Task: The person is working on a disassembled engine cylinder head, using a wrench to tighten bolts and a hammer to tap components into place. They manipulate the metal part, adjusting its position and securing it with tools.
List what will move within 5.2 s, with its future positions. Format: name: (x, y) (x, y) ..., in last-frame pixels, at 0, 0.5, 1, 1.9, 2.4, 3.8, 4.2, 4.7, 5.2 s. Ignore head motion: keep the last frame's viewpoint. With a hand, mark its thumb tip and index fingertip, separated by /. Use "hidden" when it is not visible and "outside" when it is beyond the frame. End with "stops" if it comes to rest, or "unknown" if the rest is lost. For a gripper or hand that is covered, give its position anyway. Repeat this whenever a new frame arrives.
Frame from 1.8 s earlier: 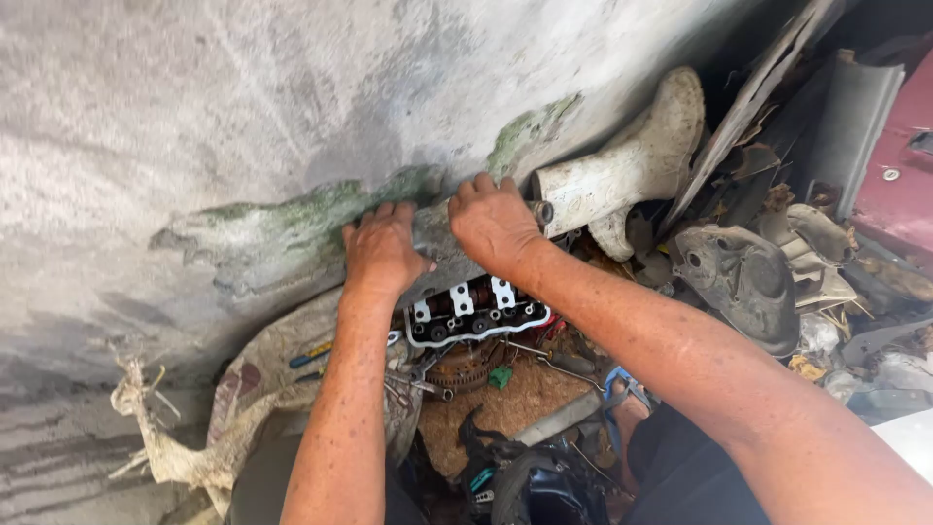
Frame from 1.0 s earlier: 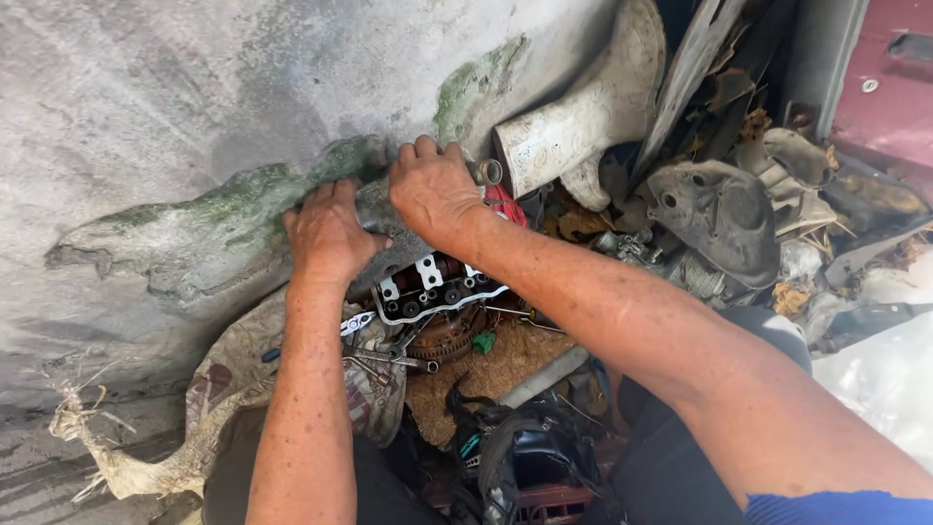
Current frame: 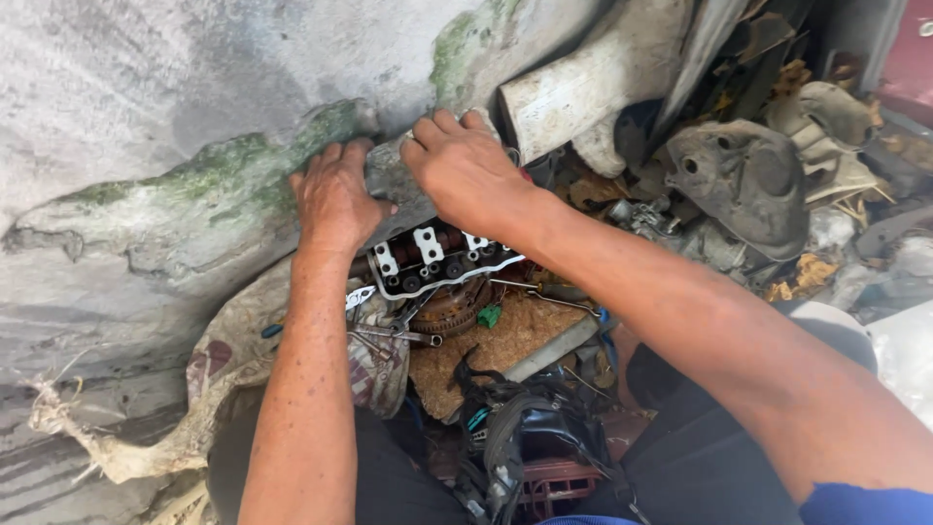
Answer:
engine cylinder head with grey manifold and pipe: (426, 216) (431, 204) (430, 201) (426, 201) (435, 204) (449, 225) (462, 221) stops
silver combination wrench: (391, 334) (391, 334) (391, 334) (390, 335) (389, 336) (479, 140) (482, 133) (541, 189) (523, 165)
left hand: (391, 211)/(370, 147) (389, 210)/(368, 148) (390, 209)/(365, 145) (383, 212)/(361, 145) (393, 221)/(370, 147) (451, 211)/(434, 170) (460, 185)/(447, 138) (483, 195)/(444, 131) (476, 172)/(448, 133)
right hand: (425, 167)/(418, 159) (457, 383)/(460, 368) (501, 343)/(499, 335) (401, 314)/(406, 321) (425, 345)/(394, 333) (508, 163)/(509, 160) (506, 161)/(503, 148) (570, 201)/(563, 206) (550, 155)/(550, 159)

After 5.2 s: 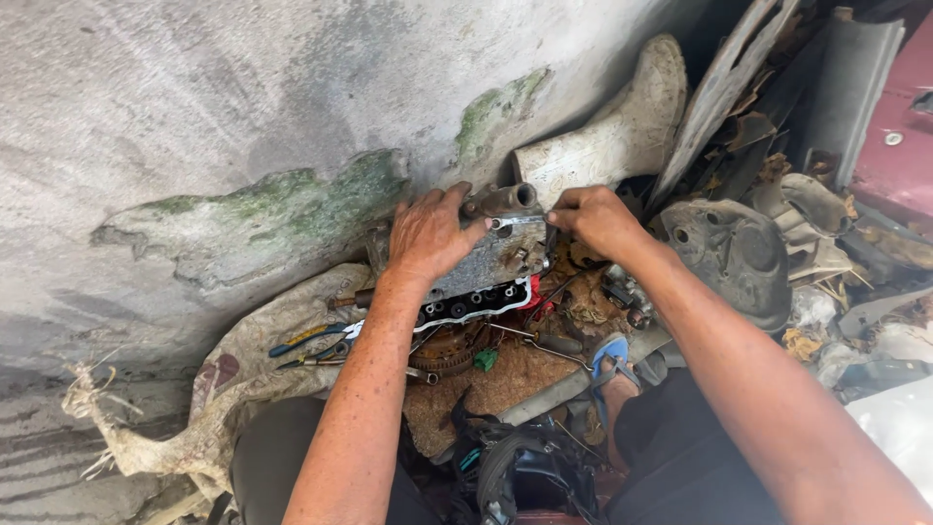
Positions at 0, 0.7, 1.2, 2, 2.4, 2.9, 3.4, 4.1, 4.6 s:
engine cylinder head with grey manifold and pipe: (474, 267) (478, 275) (472, 274) (479, 271) (470, 269) (445, 281) (450, 285) (441, 281) (418, 275)
silver combination wrench: (531, 220) (544, 227) (539, 241) (534, 244) (473, 260) (495, 269) (595, 330) (479, 236) (466, 223)
left hand: (491, 221)/(468, 187) (497, 260)/(481, 199) (494, 250)/(472, 193) (499, 232)/(477, 205) (479, 223)/(474, 200) (456, 239)/(440, 224) (436, 253)/(418, 235) (423, 239)/(407, 237) (413, 225)/(397, 212)
right hand: (554, 214)/(554, 218) (569, 233)/(560, 226) (557, 249)/(555, 248) (550, 259)/(548, 262) (451, 283)/(454, 275) (481, 300)/(476, 274) (598, 347)/(583, 346) (484, 235)/(484, 227) (474, 225)/(473, 224)

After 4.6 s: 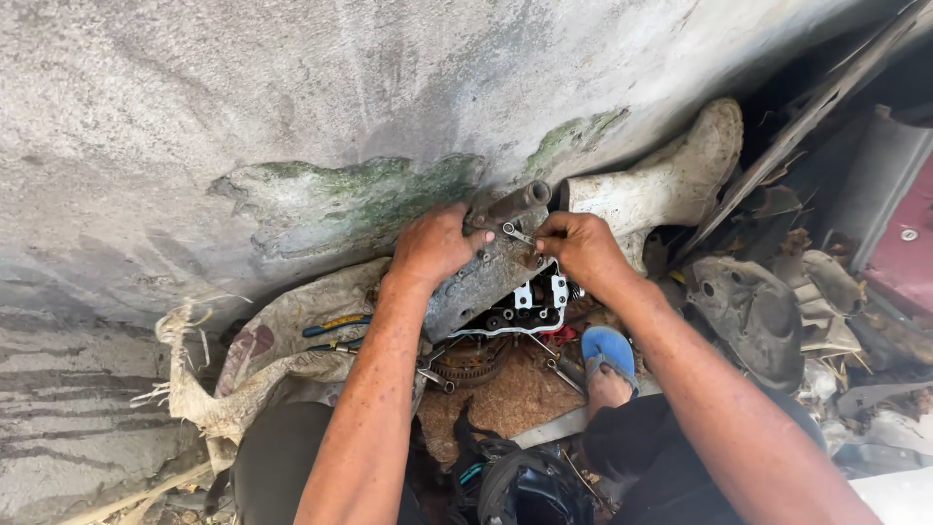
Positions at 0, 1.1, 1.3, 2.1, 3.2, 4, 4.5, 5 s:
engine cylinder head with grey manifold and pipe: (484, 283) (490, 272) (491, 272) (495, 288) (522, 281) (515, 283) (518, 283) (501, 286)
silver combination wrench: (531, 241) (526, 224) (523, 220) (526, 269) (563, 237) (552, 263) (559, 234) (526, 275)
left hand: (493, 234)/(471, 219) (485, 227)/(465, 230) (486, 223)/(467, 228) (513, 234)/(495, 225) (528, 247)/(507, 227) stops
right hand: (538, 244)/(536, 243) (527, 226)/(533, 237) (524, 225)/(519, 222) (516, 270)/(516, 264) (568, 229)/(565, 226) (556, 281)/(550, 274) (565, 237)/(573, 236) (523, 269)/(524, 265)

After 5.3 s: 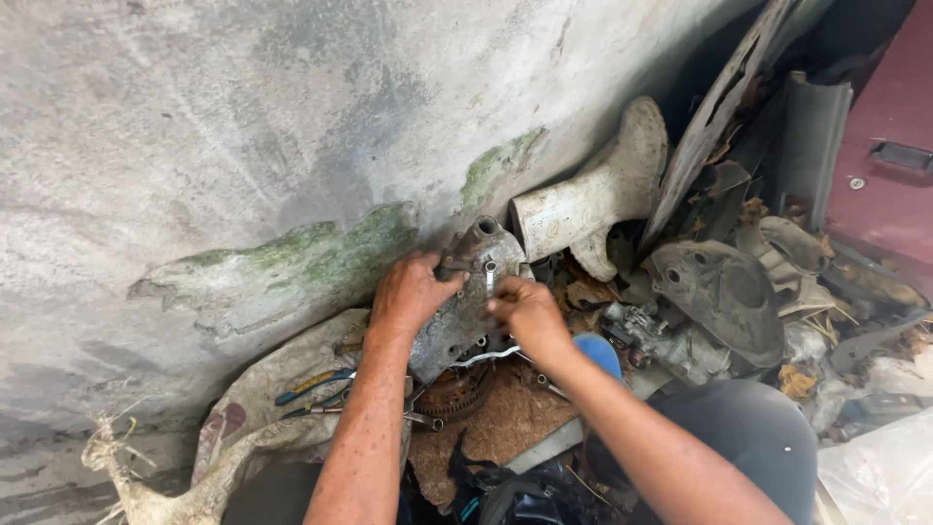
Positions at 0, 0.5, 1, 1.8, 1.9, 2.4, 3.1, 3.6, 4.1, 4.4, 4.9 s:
engine cylinder head with grey manifold and pipe: (466, 311) (471, 318) (475, 316) (462, 321) (472, 316) (476, 317) (451, 325) (468, 321) (468, 318) (456, 326) (469, 322)
silver combination wrench: (490, 292) (508, 261) (500, 263) (488, 316) (511, 285) (504, 264) (474, 313) (505, 267) (504, 277) (479, 316) (523, 279)
right hand: (484, 304)/(484, 299) (504, 269)/(510, 270) (503, 252)/(503, 255) (481, 306)/(484, 300) (511, 291)/(505, 284) (499, 270)/(505, 259) (465, 300)/(471, 297) (503, 274)/(510, 273) (501, 293)/(499, 289) (474, 294)/(484, 292) (519, 279)/(520, 280)

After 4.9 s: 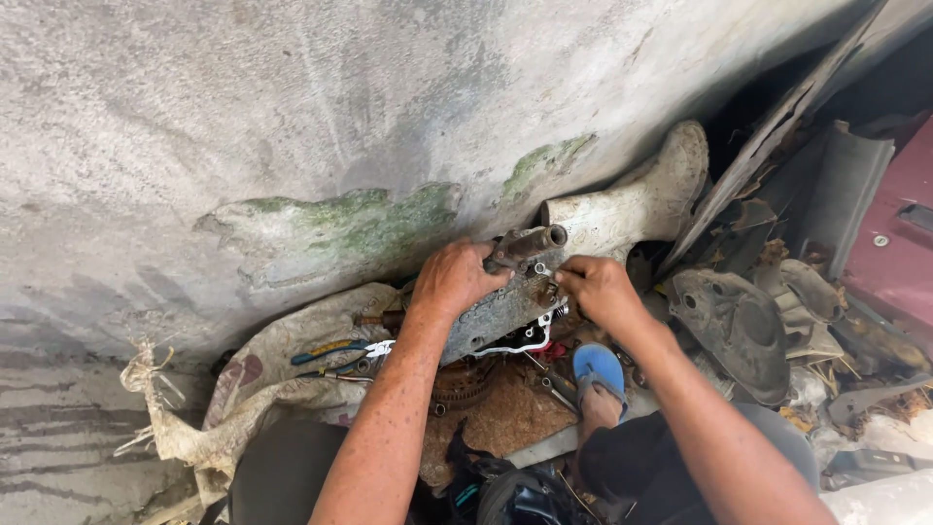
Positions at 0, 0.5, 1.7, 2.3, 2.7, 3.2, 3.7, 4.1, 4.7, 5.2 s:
silver combination wrench: (557, 277) (542, 262) (547, 270) (501, 307) (553, 289) (549, 267) (530, 300) (546, 288) (517, 314) (548, 293)
right hand: (553, 277)/(553, 278) (538, 264)/(541, 254) (547, 274)/(544, 275) (498, 295)/(501, 296) (558, 302)/(550, 293) (550, 267)/(548, 256) (519, 308)/(522, 302) (540, 294)/(553, 298) (511, 318)/(503, 316) (557, 301)/(549, 306)

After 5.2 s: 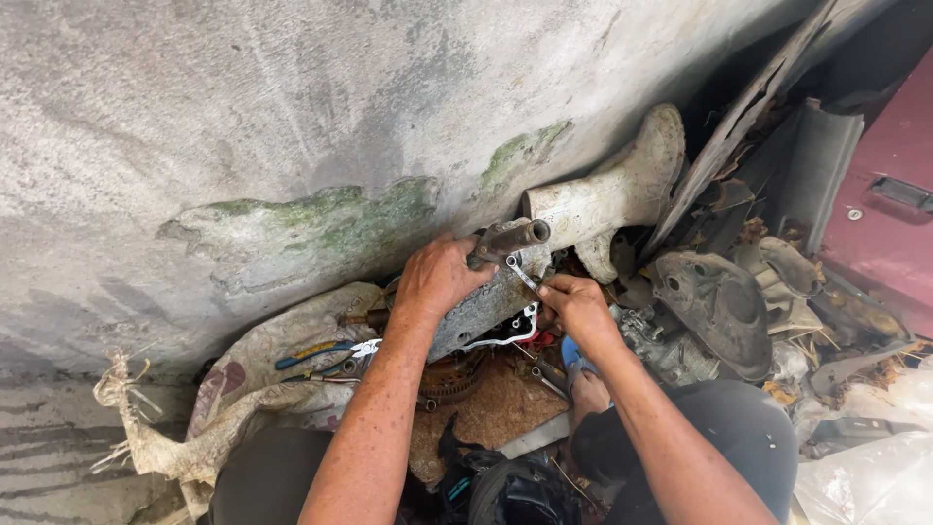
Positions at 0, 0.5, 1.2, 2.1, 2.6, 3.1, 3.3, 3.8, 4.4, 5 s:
silver combination wrench: (531, 283) (541, 272) (520, 295) (513, 302) (533, 290) (532, 272) (524, 285) (493, 303) (537, 289) (533, 281)
right hand: (540, 290)/(533, 296) (550, 270)/(557, 269) (521, 312)/(517, 310) (504, 315)/(503, 314) (528, 307)/(523, 305) (544, 278)/(543, 280) (535, 294)/(531, 302) (480, 292)/(472, 297) (545, 301)/(541, 311) (546, 286)/(546, 296)

